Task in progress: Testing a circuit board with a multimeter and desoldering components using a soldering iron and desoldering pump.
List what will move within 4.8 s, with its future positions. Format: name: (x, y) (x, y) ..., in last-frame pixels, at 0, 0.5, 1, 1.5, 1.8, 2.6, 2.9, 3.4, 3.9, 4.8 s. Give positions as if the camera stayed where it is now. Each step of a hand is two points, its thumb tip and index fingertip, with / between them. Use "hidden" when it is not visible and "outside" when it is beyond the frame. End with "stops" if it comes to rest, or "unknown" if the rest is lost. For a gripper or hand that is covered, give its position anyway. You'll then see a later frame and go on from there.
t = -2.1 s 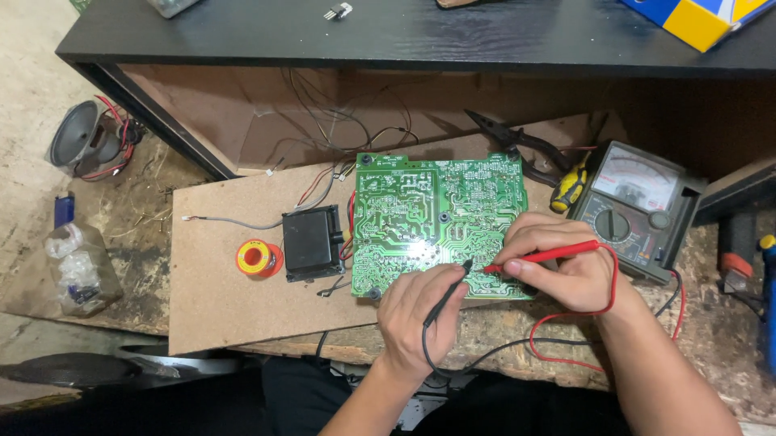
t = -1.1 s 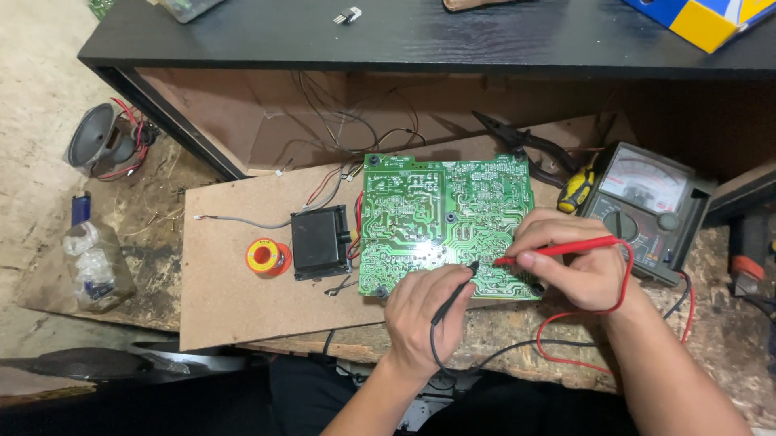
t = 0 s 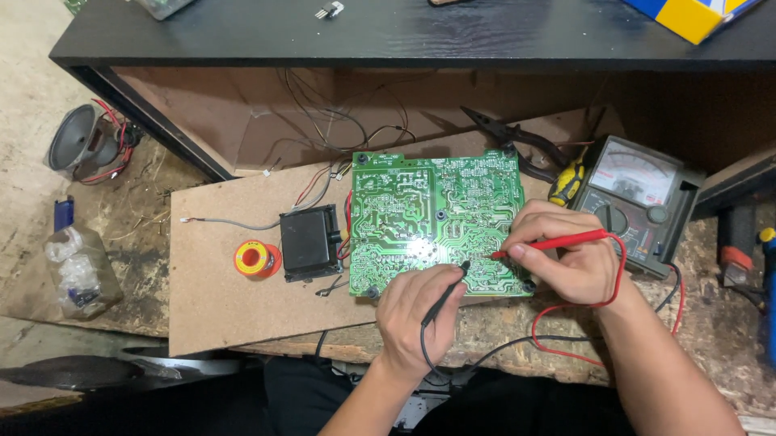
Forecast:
red multimeter probe: (552, 243) (547, 252) (556, 245) (574, 424) outside (654, 334) (620, 343) (625, 360) (532, 207) (532, 207)
black multimeter probe: (445, 294) (446, 295) (449, 303) (502, 435) (645, 420) (578, 304) (537, 347) stops
left hand: (460, 283)/(458, 274) (461, 284)/(459, 276) (460, 303)/(457, 284) outside/(480, 418) outside/(458, 433) (410, 382)/(408, 359) (416, 388)/(412, 351) (420, 383)/(412, 352) (426, 381)/(414, 351) (426, 372)/(414, 346)
right hand: (510, 247)/(504, 251) (507, 252)/(498, 256) (537, 253)/(519, 247) (548, 419)/(529, 404) (674, 402)/(659, 395) (638, 315)/(640, 302) (599, 326)/(607, 309) (606, 336)/(611, 312) (700, 241)/(706, 202) outside

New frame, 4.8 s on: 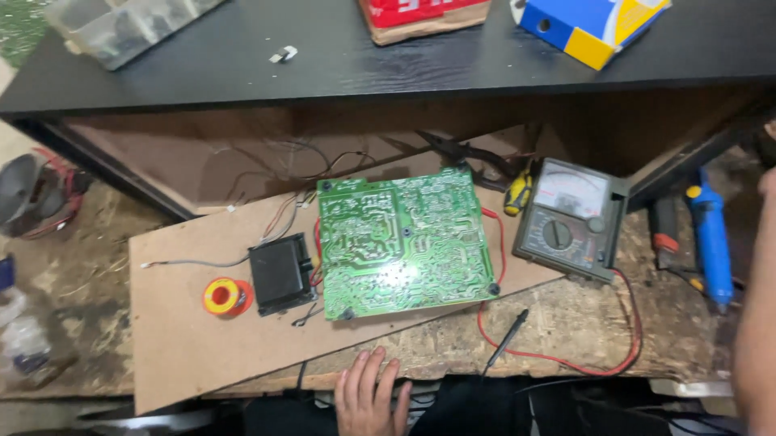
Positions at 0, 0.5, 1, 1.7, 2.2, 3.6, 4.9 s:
orange-handled soldering iron: (770, 131) (769, 219) (732, 432) (524, 381) (465, 367) (560, 298) (558, 297)
blue and yellow desoldering pump: (707, 218) (712, 212) (725, 364) outside outside (257, 312) (273, 318)
left hand: (410, 384)/(395, 360) (417, 383)/(399, 360) outside/(443, 369) outside outside/(464, 423) (221, 383)/(245, 267) (248, 387)/(264, 276)
right hand: (774, 131)/(757, 125) (715, 249)/(758, 220) (656, 390)/(715, 356) outside/(558, 417) outside/(483, 406) (585, 295)/(577, 287) (579, 306)/(572, 281)

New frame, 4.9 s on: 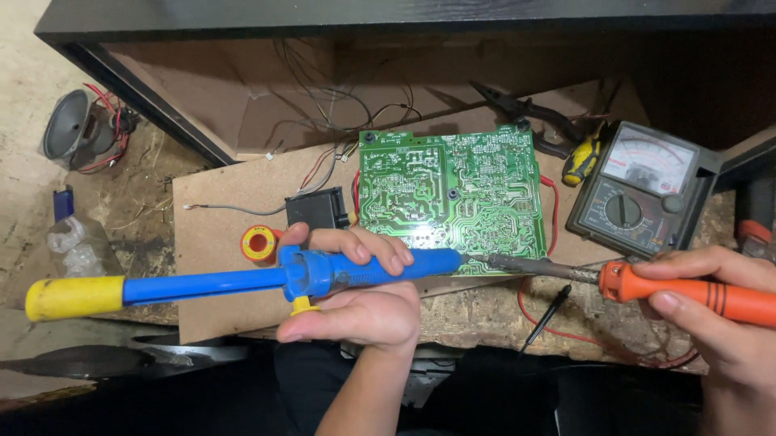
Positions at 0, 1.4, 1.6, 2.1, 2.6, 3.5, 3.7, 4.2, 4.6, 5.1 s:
orange-handled soldering iron: (624, 282) (628, 290) (674, 290) (618, 349) (639, 367) (560, 339) (562, 341) (564, 323) (586, 326) (573, 307)
blue and yellow desoldering pump: (313, 272) (359, 346) (299, 378) (504, 417) (521, 423) (368, 289) (371, 287) (376, 286) stops
left hand: (285, 342)/(305, 228) (364, 419)/(342, 309) outside/(277, 339) outside/(503, 400) outside/(525, 409) (280, 228)/(311, 233) (281, 230)/(313, 235) (288, 236)/(317, 240) (292, 240)/(321, 244) (286, 237)/(317, 238)
right hand: (653, 295)/(647, 266) (658, 298)/(652, 273) (727, 312)/(703, 277) (688, 409)/(626, 355) (684, 418)/(633, 401) (520, 366)/(561, 385) (513, 359)/(554, 379) (508, 337)/(550, 351) (523, 333)/(571, 357) (518, 322)/(563, 336)

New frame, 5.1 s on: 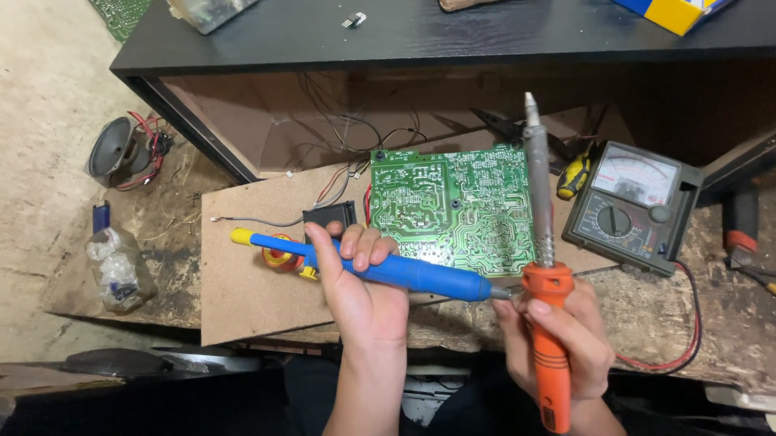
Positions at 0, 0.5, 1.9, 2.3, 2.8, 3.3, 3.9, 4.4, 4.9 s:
orange-handled soldering iron: (548, 286) (552, 284) (560, 296) (543, 286) (575, 283) (566, 276) (586, 258) (584, 258) (659, 275)
blue and yellow desoldering pump: (382, 269) (380, 272) (368, 279) (356, 273) (367, 274) (366, 273) (283, 312) (338, 260) (311, 268)
left hand: (306, 231)/(332, 232) (306, 232)/(332, 234) (397, 275)/(372, 266) (400, 271)/(353, 256) (400, 269)/(372, 255) (402, 270)/(371, 252) (283, 333)/(291, 273) (323, 304)/(337, 217) (287, 306)/(310, 228)
right hand: (504, 303)/(539, 308) (507, 308)/(541, 314) (625, 335)/(623, 314) (604, 338)/(602, 312) (645, 324)/(640, 300) (627, 311)/(624, 287) (634, 266)/(626, 256) (632, 274)/(624, 260) (728, 306)/(707, 281)

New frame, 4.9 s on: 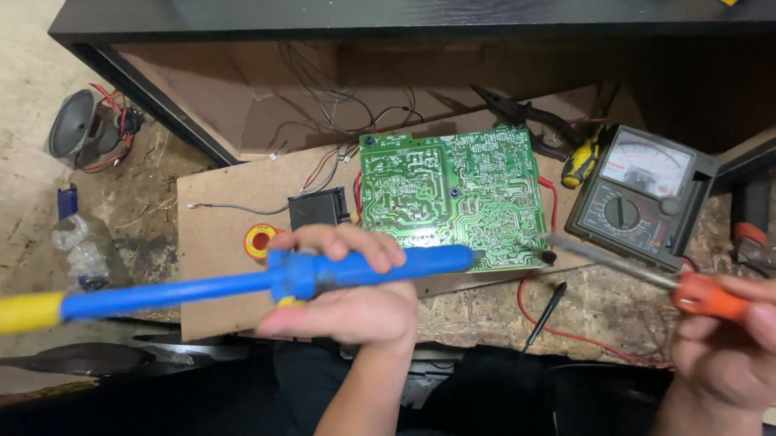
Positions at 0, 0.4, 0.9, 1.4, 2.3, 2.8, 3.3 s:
black multimeter probe: (548, 312) (548, 312) (548, 312) (548, 312) (591, 339) (614, 321) (614, 321)
orange-handled soldering iron: (696, 293) (700, 367) outside outside outside hidden hidden
blue and yellow desoldering pump: (297, 276) (445, 363) outside outside outside outside hidden
left hand: (268, 333)/(294, 237) (505, 411)/(467, 303) (551, 363)/(540, 336) (545, 341)/(540, 324) (599, 398)/(604, 379) (593, 402)/(622, 379) (528, 400)/(539, 387)
right hand: (752, 314)/(729, 286) (588, 398)/(595, 358) outside outside (676, 373)/(659, 357) unknown

